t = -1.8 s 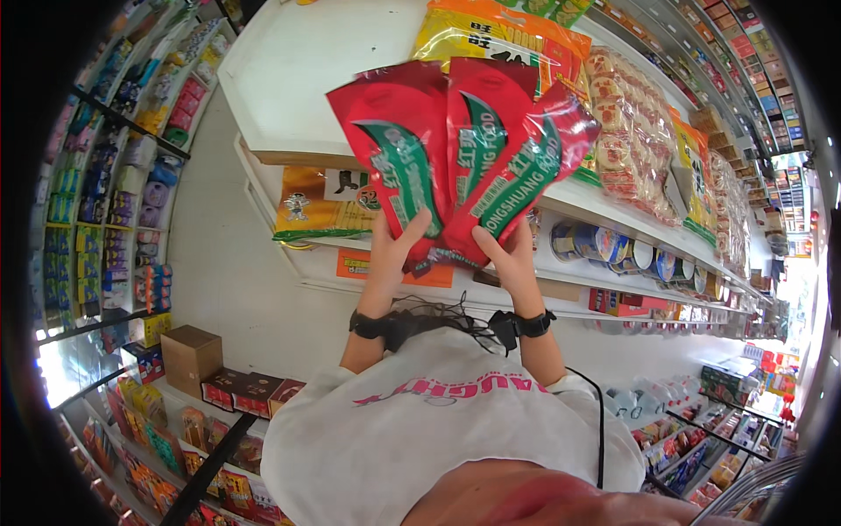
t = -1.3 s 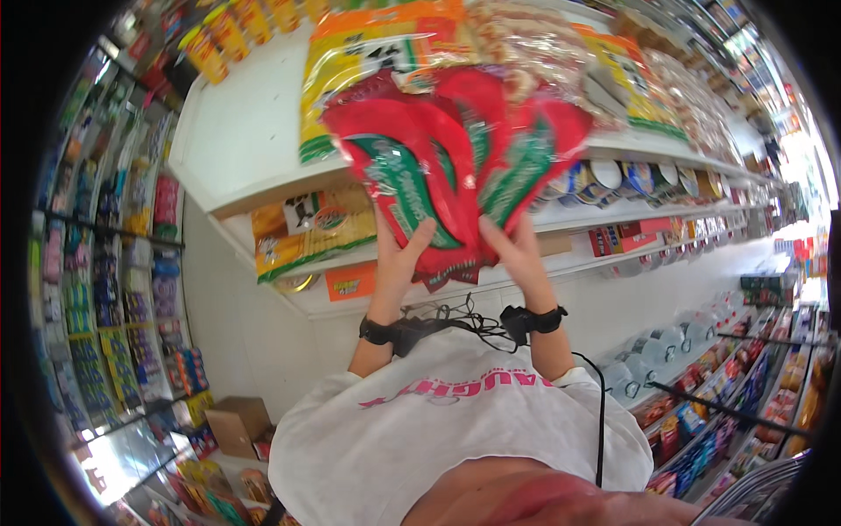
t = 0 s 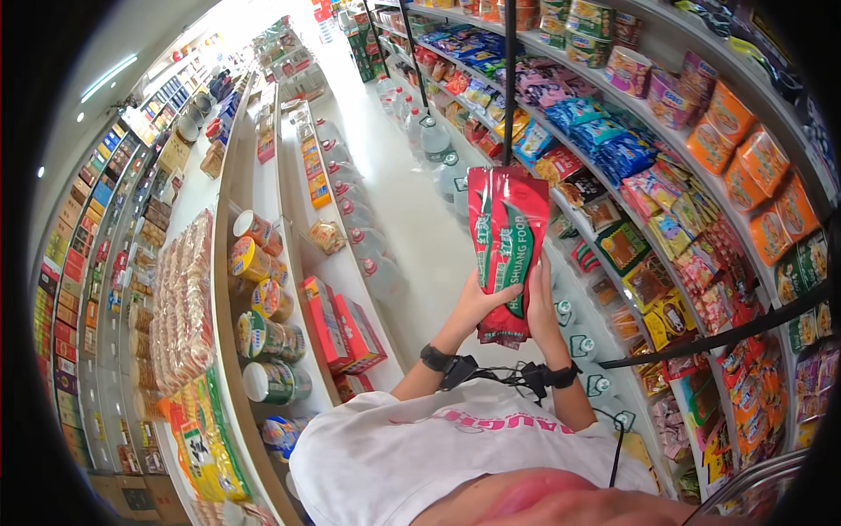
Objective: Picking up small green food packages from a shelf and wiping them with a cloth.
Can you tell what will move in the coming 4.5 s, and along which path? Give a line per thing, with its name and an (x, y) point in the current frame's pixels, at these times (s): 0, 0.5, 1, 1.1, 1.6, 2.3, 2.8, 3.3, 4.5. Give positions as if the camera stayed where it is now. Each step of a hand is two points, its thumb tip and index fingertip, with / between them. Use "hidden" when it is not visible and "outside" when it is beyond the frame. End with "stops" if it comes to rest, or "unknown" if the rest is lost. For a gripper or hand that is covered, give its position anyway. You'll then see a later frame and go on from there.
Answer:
bunch of red and green snack pouches: (506, 250) (401, 160) (417, 179) (419, 185) (430, 168) (410, 129) (381, 101) (411, 73) (386, 69)
left hand: (516, 283)/(509, 261) (414, 167)/(420, 163) (434, 203)/(421, 168) (439, 206)/(427, 175) (432, 164)/(450, 168) (386, 146)/(383, 142) (380, 113)/(350, 108) (393, 79)/(383, 80) (355, 96)/(343, 90)
right hand: (527, 266)/(523, 251) (418, 189)/(429, 170) (419, 195)/(425, 185) (423, 202)/(430, 195) (448, 203)/(464, 187) (434, 141)/(427, 111) (431, 163)/(424, 141) (435, 62)/(434, 39) (372, 75)/(376, 28)

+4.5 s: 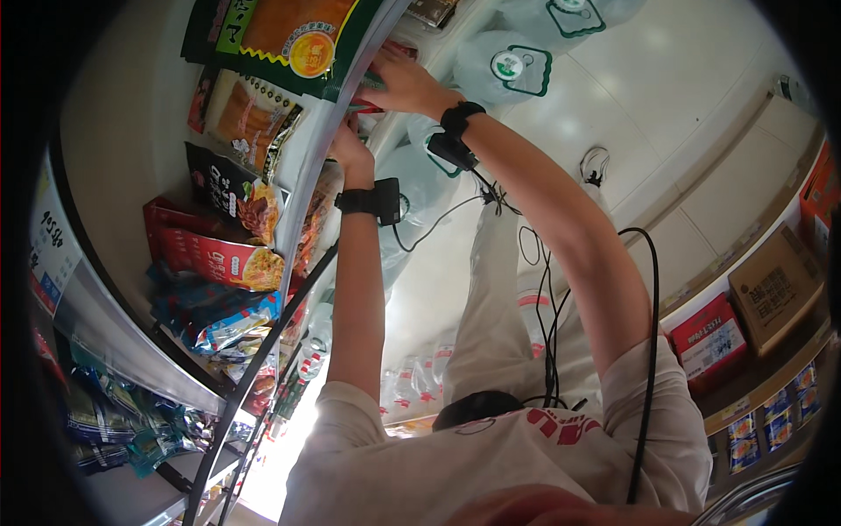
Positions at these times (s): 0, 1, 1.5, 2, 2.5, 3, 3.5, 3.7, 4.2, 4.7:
bunch of red and green snack pouches: (372, 82) (350, 69) (350, 69) (350, 69) (350, 69) (350, 69) (350, 69) (350, 69) (343, 59) (345, 66)
bunch of small green food packets: hidden (368, 140) (355, 132) (344, 158) (398, 178) (465, 135) (475, 145) (482, 148) (510, 138) (519, 142)
left hand: (344, 107)/(332, 102) (365, 154)/(359, 138) (351, 148)/(341, 116) (321, 152)/(323, 151) (438, 194)/(410, 175) (468, 190)/(432, 145) (466, 154)/(462, 144) (472, 153)/(468, 138) (365, 63)/(351, 68) (365, 82)/(356, 85)
right hand: (360, 87)/(362, 41) (451, 105)/(447, 93) (479, 132)/(475, 121) (447, 147)/(445, 128) (399, 244)/(399, 156) (470, 150)/(462, 138) (497, 126)/(473, 128) (492, 146)/(475, 136) (515, 142)/(506, 132) (525, 146)/(515, 135)

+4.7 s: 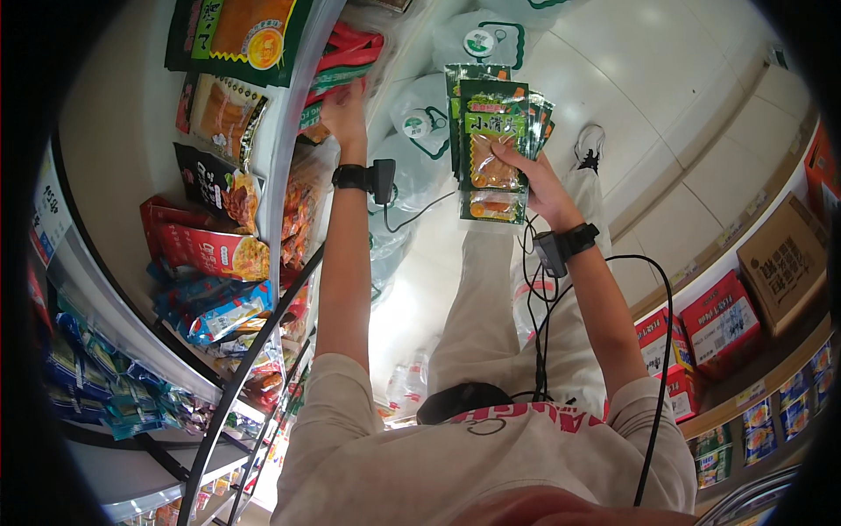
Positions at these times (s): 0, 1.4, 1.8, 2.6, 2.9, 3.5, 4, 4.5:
bunch of small green food packets: (495, 142) (464, 142) (505, 146) (499, 147) (501, 155) (501, 165) (461, 159) (506, 158)
bunch of small green food packets: (313, 133) (314, 124) (302, 128) (293, 134) (315, 139) (317, 179) (402, 194) (528, 173)
left hand: (360, 79)/(351, 82) (334, 112)/(323, 112) (304, 126)/(284, 112) (312, 124)/(310, 132) (325, 155)/(314, 131) (344, 185)/(335, 175) (435, 217)/(417, 201) (502, 222)/(463, 161)
right hand: (500, 145)/(493, 135) (485, 144)/(477, 134) (493, 149)/(492, 141) (503, 154)/(500, 139) (506, 161)/(502, 146) (502, 170)/(497, 157) (455, 176)/(454, 164) (514, 171)/(502, 154)

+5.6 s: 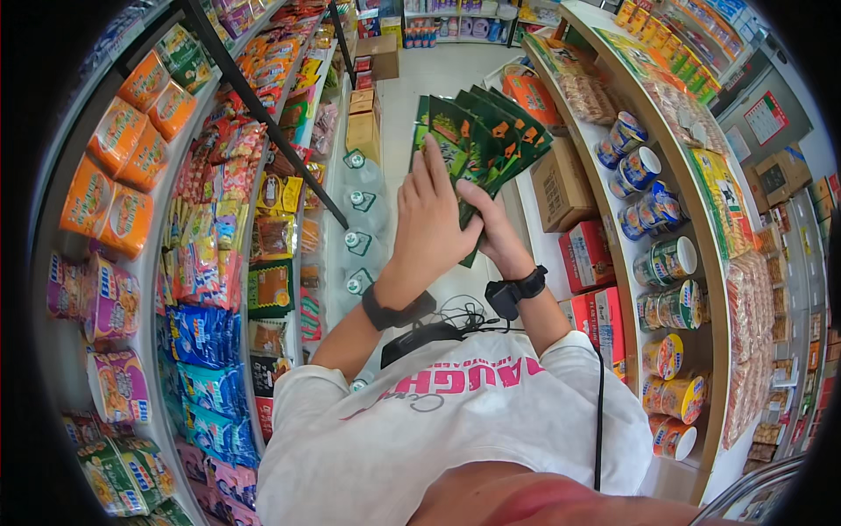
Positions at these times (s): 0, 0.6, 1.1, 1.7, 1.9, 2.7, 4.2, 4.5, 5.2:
bunch of small green food packets: (481, 151) (541, 147) (640, 143) (677, 111) (689, 98) (691, 109) stops
bunch of small green food packets: (481, 138) (543, 135) (642, 137) (680, 109) (693, 96) (692, 96) hidden hidden hidden
left hand: (477, 210)/(430, 139) (510, 157)/(500, 118) (628, 149)/(623, 139) (669, 112)/(671, 112) (682, 92)/(685, 96) (659, 72)/(655, 75) (340, 336)/(345, 335) (322, 362)/(326, 363) (303, 350)/(295, 354)
right hand: (461, 184)/(452, 164) (541, 156)/(526, 147) (643, 149)/(641, 146) (679, 124)/(691, 131) (694, 107)/(696, 114) (690, 160)/(696, 158) (492, 245)/(485, 250) (476, 281)/(470, 286) (459, 357)/(454, 360)

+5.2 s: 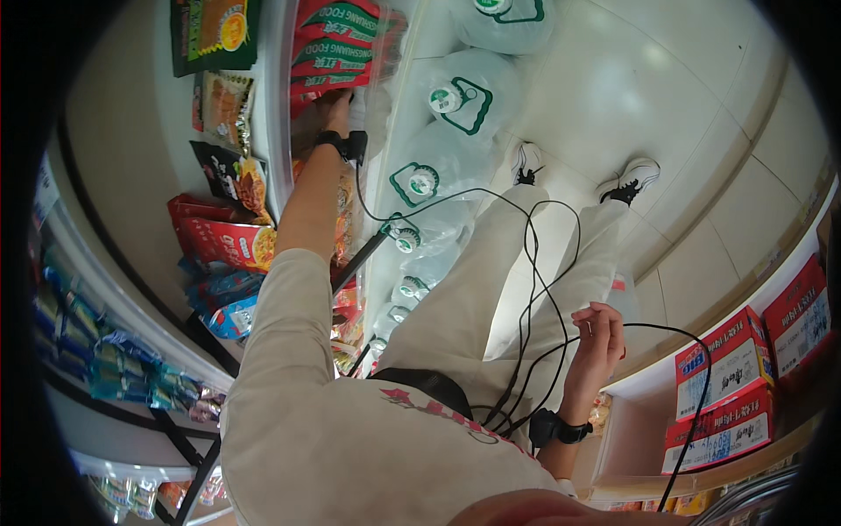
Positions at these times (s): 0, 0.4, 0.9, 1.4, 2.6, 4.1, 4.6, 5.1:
single small green food packet: (342, 100) (347, 100) (350, 111) (369, 110) hidden hidden hidden hidden
left hand: (364, 84)/(351, 85) (371, 98)/(352, 97) (351, 100)/(349, 104) (419, 100)/(422, 99) unknown
right hand: (609, 313)/(598, 305) (576, 305)/(565, 299) (601, 318)/(588, 311) (750, 413)/(735, 390) unknown

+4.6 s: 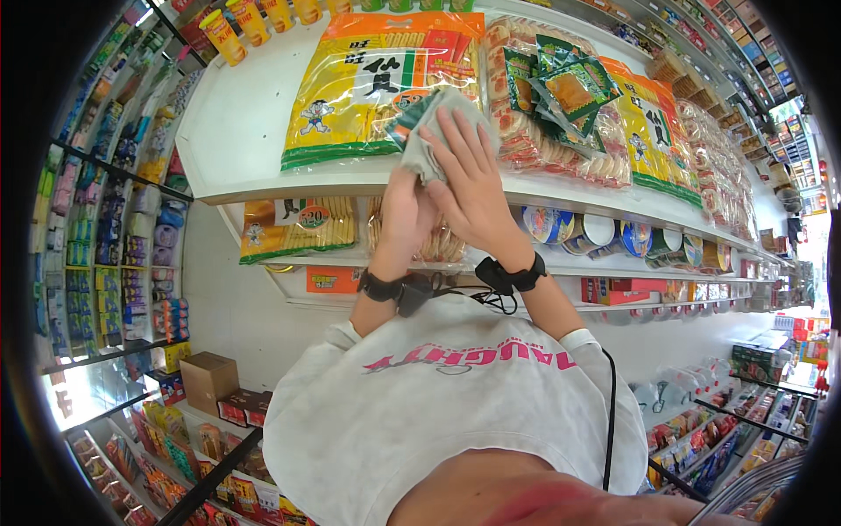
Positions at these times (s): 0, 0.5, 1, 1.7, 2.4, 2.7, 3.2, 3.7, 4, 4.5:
single small green food packet: (418, 129) (443, 156) (462, 161) (466, 178) (493, 204) (467, 189) (436, 187) (372, 187) (384, 176) (382, 139)
gray cloth: (449, 131) (502, 163) (509, 180) (484, 144) (522, 160) (549, 174) (479, 201) (413, 170) (448, 179) (423, 166)
left hand: (406, 150)/(428, 129) (423, 139)/(428, 125) (441, 141)/(451, 135) (444, 169)/(468, 138) (485, 196)/(484, 174) (451, 182)/(450, 164) (425, 187)/(417, 187) (388, 205)/(407, 179) (373, 166)/(379, 160) (385, 161)/(418, 165)
right hand: (433, 180)/(426, 131) (469, 177)/(472, 146) (489, 180)/(483, 162) (470, 173)/(469, 122) (524, 160)/(498, 151) (540, 163)/(531, 154) (456, 207)/(454, 195) (409, 199)/(405, 146) (420, 193)/(420, 186) (427, 204)/(411, 141)

